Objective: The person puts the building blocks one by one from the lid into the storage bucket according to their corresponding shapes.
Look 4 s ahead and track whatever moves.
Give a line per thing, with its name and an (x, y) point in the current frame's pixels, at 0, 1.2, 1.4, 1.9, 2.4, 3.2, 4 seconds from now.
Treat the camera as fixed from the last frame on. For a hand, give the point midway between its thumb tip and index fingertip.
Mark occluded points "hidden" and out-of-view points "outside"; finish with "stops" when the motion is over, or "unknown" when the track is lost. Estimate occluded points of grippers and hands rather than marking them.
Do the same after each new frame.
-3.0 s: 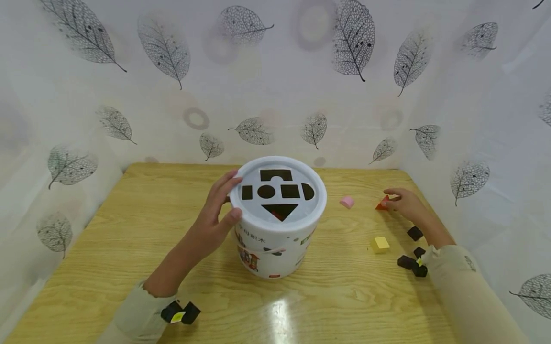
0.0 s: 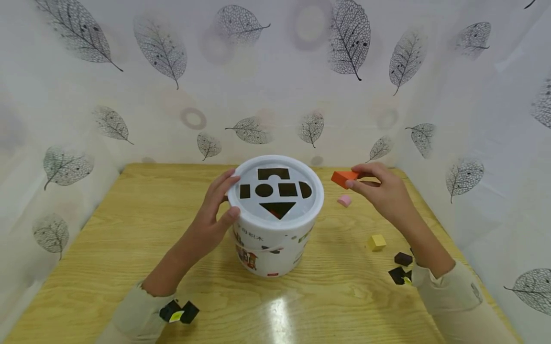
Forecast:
orange triangular block: (343, 179) (282, 196) (279, 199) (277, 203) hidden hidden hidden
right hand: (349, 176) (284, 201) (279, 205) (277, 207) (307, 194) (345, 183) (343, 195)

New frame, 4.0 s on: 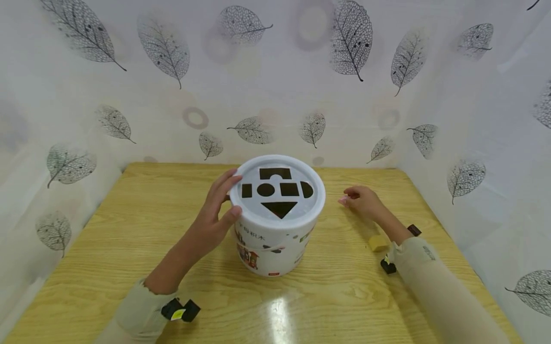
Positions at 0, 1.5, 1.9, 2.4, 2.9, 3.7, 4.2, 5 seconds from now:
pink half-round block: (344, 200) (346, 199) (347, 198) (346, 200) (347, 192) (336, 175) (313, 182) hidden
right hand: (344, 196) (346, 193) (346, 197) (344, 199) (343, 191) (331, 175) (310, 181) (305, 187)

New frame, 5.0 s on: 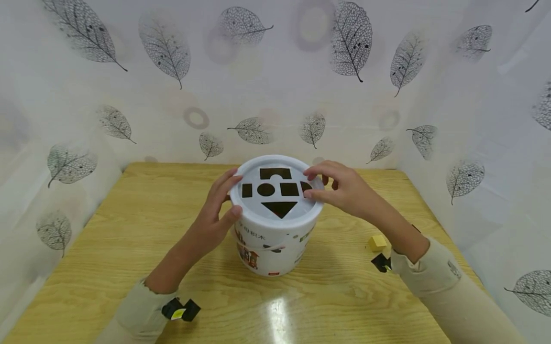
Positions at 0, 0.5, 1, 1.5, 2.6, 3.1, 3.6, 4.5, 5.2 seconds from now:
yellow cube block: (378, 244) (378, 244) (378, 244) (378, 244) (372, 238) (370, 213) (358, 194) (303, 177) (288, 189)
right hand: (305, 186) (330, 185) (358, 218) (377, 235) (375, 234) (369, 214) (357, 194) (305, 175) (292, 184)

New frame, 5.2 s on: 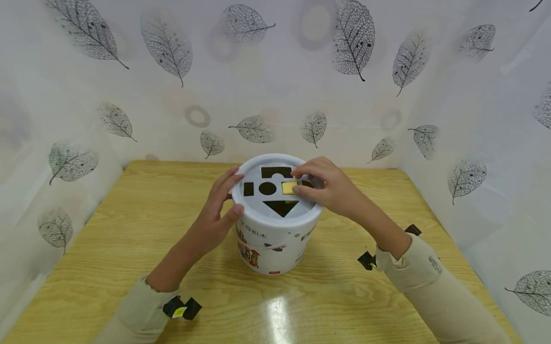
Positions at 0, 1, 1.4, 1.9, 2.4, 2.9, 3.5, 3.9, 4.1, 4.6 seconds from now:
small dark brown rectangular block: (413, 230) (413, 230) (413, 230) (413, 230) (413, 230) (415, 232) (411, 222) (388, 201) (377, 195) (340, 178)
right hand: (294, 183) (395, 198) (413, 216) (416, 229) (415, 229) (414, 231) (411, 219) (388, 197) (376, 191) (338, 177)

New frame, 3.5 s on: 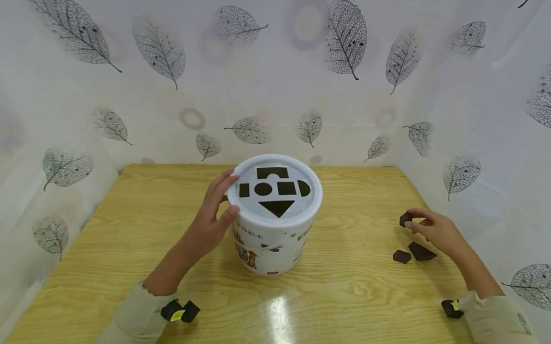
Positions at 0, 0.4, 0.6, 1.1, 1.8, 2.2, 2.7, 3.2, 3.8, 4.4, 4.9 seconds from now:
small dark brown rectangular block: (405, 220) (381, 199) (370, 193) (332, 178) (268, 178) (250, 178) (243, 184) hidden hidden hidden hidden
right hand: (406, 217) (383, 196) (371, 190) (332, 176) (267, 178) (247, 180) (241, 183) (244, 184) (317, 180) (392, 205) (409, 240)

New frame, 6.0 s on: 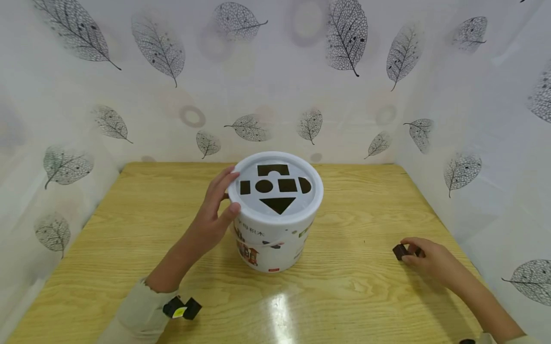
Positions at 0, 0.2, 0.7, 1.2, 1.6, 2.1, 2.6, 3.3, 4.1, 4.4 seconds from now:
small dark brown rectangular block: (400, 251) (399, 250) (398, 248) (386, 237) (377, 221) (363, 195) (317, 178) (263, 173) (245, 183) hidden
right hand: (402, 252) (400, 251) (398, 248) (385, 235) (375, 220) (362, 193) (318, 177) (261, 172) (241, 184) (243, 181)

